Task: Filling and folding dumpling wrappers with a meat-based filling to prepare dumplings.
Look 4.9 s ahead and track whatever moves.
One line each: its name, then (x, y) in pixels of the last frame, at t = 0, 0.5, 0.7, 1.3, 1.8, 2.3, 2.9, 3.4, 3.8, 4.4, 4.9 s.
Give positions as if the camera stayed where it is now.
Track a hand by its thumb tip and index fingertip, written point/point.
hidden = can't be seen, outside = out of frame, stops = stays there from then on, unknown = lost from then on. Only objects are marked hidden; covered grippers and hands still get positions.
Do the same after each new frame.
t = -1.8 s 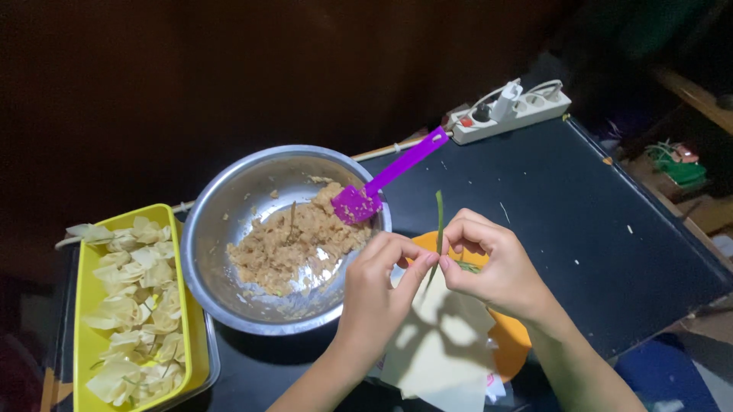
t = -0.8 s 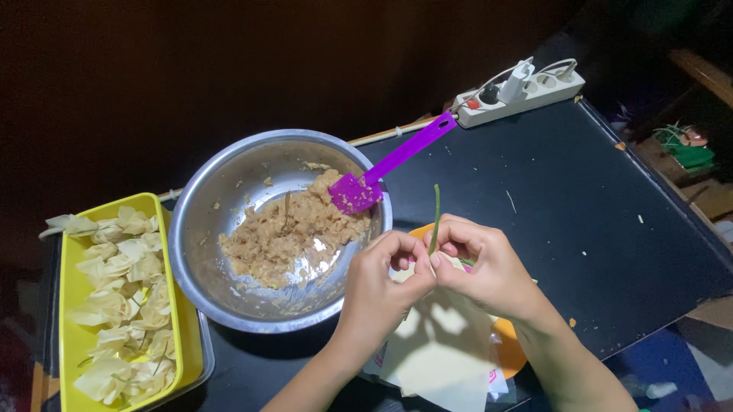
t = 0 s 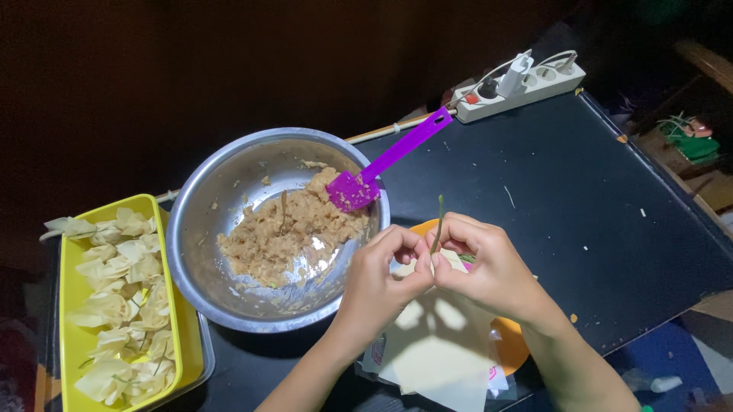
square dumpling wrapper: (441, 349) (441, 349) (441, 349) (441, 349) (441, 349) (441, 349) (434, 341) (433, 338) (305, 279) (167, 284) (145, 335)
green chive strip: (435, 246) (436, 237) (433, 235) (439, 250) (458, 266) (475, 281) hidden hidden hidden hidden hidden
left hand: (429, 263)/(419, 255) (430, 256)/(425, 251) (428, 254)/(423, 248) (431, 279)/(429, 277) (413, 275)/(418, 277) (465, 255)/(470, 256) (422, 355)/(407, 299) (391, 289)/(398, 254) (264, 249)/(310, 216) (98, 283)/(125, 237) (60, 352)/(90, 298)
right hand: (433, 264)/(436, 258) (437, 260)/(438, 253) (440, 256)/(429, 242) (450, 232)/(453, 233) (500, 252)/(497, 247) (468, 244)/(462, 244) (432, 336)/(438, 280) (443, 318)/(448, 304) (285, 224)/(286, 200) (288, 220)/(258, 187) (302, 229)/(281, 220)

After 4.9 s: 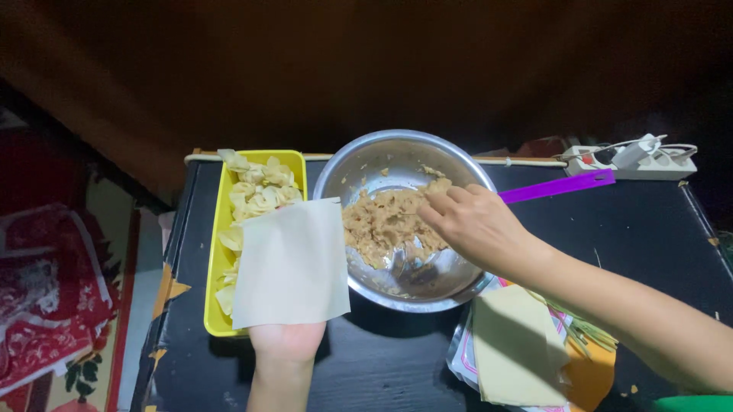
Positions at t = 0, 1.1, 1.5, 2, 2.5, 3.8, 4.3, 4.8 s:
square dumpling wrapper: (292, 263) (309, 265) (316, 259) (320, 254) (342, 236) (417, 217) stops
small metal spoon: hidden (415, 246) (420, 247) (421, 266) (454, 226) (454, 212) (438, 209) (456, 219)
dollop of meat filling: hidden (401, 261) (401, 258) (401, 274) (427, 229) (413, 219) stops
left hand: (253, 252)/(278, 216) (273, 267)/(299, 234) (276, 271)/(304, 242) (273, 258)/(303, 223) (302, 230)/(329, 200) (392, 205)/(415, 187) (386, 201)/(421, 184) (384, 200)/(415, 184)
right hand: (444, 223)/(429, 208) (443, 242)/(428, 235) (443, 245)/(441, 239) (429, 260)/(425, 265) (474, 223)/(465, 229) (491, 222)/(474, 222) (463, 226)/(468, 220) (486, 237)/(487, 234)

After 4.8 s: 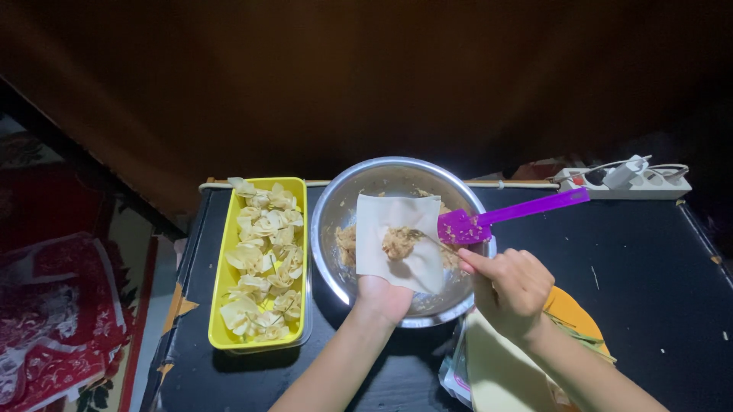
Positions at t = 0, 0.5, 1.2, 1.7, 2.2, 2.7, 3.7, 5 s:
square dumpling wrapper: (399, 241) (335, 219) (385, 237) (468, 274) (484, 281) (498, 269) (509, 253) (508, 260)
small metal spoon: (435, 241) (454, 240) hidden hidden hidden hidden hidden hidden
dollop of meat filling: (397, 243) (339, 219) (388, 238) (465, 278) hidden hidden hidden hidden
left hand: (372, 225)/(402, 209) (307, 206)/(333, 181) (359, 218)/(397, 197) (439, 260)/(468, 250) (488, 285)/(504, 273) (473, 271)/(483, 246) (509, 268)/(510, 256) (504, 287)/(519, 263)
right hand: (464, 258)/(465, 255) (470, 235)/(470, 231) (458, 270)/(478, 238) (499, 298)/(508, 287) (517, 276)/(522, 273) (521, 259)/(529, 231) (530, 260)/(528, 226) (526, 285)/(527, 251)

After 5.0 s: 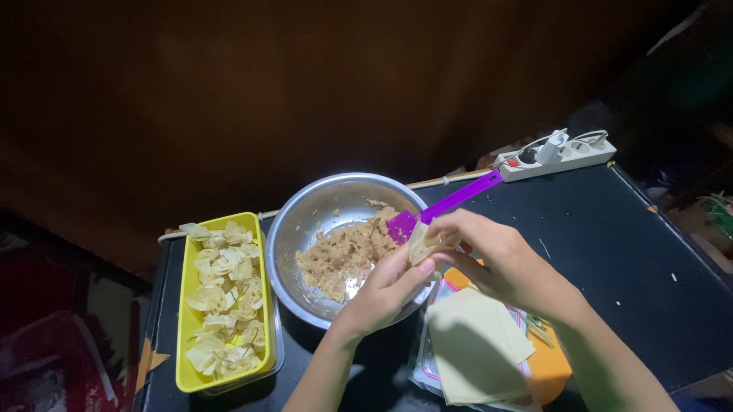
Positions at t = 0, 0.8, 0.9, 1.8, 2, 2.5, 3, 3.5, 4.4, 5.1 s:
square dumpling wrapper: (424, 243) (420, 238) (416, 235) (431, 230) (428, 239) (439, 247) (495, 295) (499, 309) (457, 286) (490, 320)
green chive strip: hidden hidden hidden hidden hidden hidden hidden hidden (501, 285) (507, 320)
left hand: (429, 268)/(444, 244) (423, 247)/(433, 234) (412, 244)/(427, 239) (421, 246)/(423, 233) (417, 245)/(422, 235) (423, 258)/(429, 248) (477, 306)/(484, 295) (480, 313)/(484, 300) (452, 299)/(452, 289) (486, 330)/(485, 315)
right hand: (436, 262)/(430, 231) (427, 246)/(425, 228) (433, 261)/(421, 224) (444, 242)/(442, 231) (442, 248)/(439, 245) (449, 254)/(444, 240) (511, 310)/(504, 297) (512, 322)/(509, 309) (513, 298)/(518, 289) (505, 310)/(500, 303)

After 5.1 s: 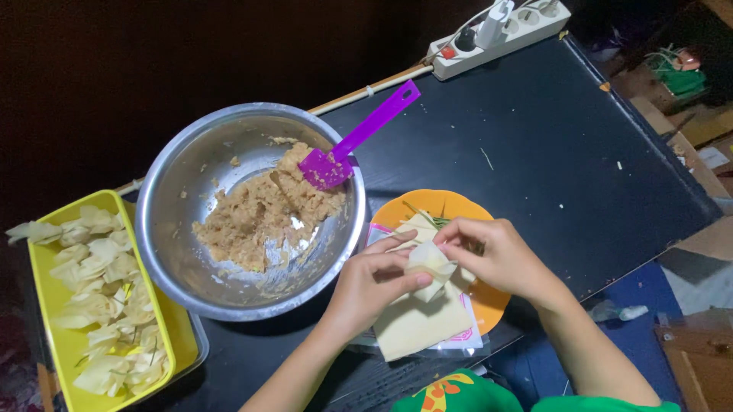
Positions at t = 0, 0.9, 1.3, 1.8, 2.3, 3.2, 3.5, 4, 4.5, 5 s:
square dumpling wrapper: (429, 268) (429, 264) (424, 267) (415, 263) (420, 259) (408, 265) (411, 271) (412, 282) (413, 280) (412, 272)
green chive strip: (449, 261) (440, 271) (433, 269) (424, 267) (415, 264) hidden hidden hidden hidden hidden
left hand: (424, 284)/(423, 265) (426, 271)/(414, 269) (420, 268)/(411, 264) (410, 264)/(402, 271) (410, 271)/(407, 259) (404, 272)/(400, 226) (409, 276)/(409, 238) (405, 277)/(414, 231) (400, 270)/(414, 224) (408, 271)/(392, 213)
right hand: (446, 251)/(440, 243) (446, 289)/(451, 284) (432, 293)/(434, 291) (428, 285)/(418, 272) (424, 269)/(431, 237) (412, 270)/(410, 260) (417, 265)/(413, 257) (419, 268)/(417, 262) (414, 275)/(414, 264) (420, 259)/(411, 252)

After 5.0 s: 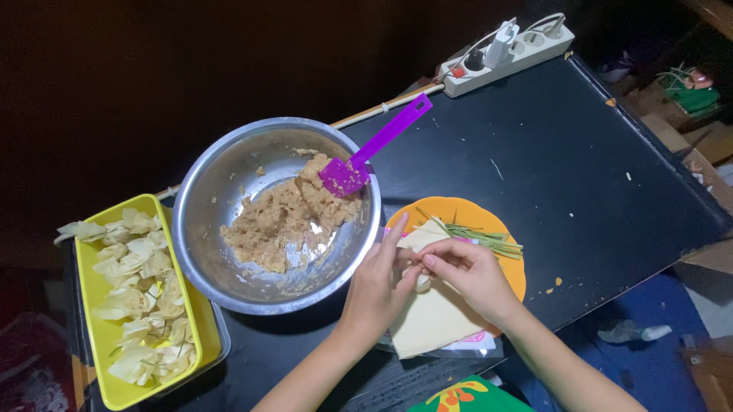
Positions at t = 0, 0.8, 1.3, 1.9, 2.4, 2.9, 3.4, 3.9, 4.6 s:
left hand: (417, 272)/(402, 214) (417, 276)/(408, 229) (415, 270)/(409, 231) (409, 268)/(405, 245) (414, 266)/(401, 244) (414, 266)/(404, 244) (422, 269)/(409, 241) (422, 279)/(420, 270) (421, 278)/(414, 270)
right hand: (429, 262)/(421, 255) (435, 284)/(426, 265) (426, 281)/(435, 272) (444, 286)/(449, 279) (450, 275)/(454, 273) (440, 274)/(448, 269) (433, 275)/(437, 267) (436, 273)/(434, 266) (436, 280)/(439, 271)

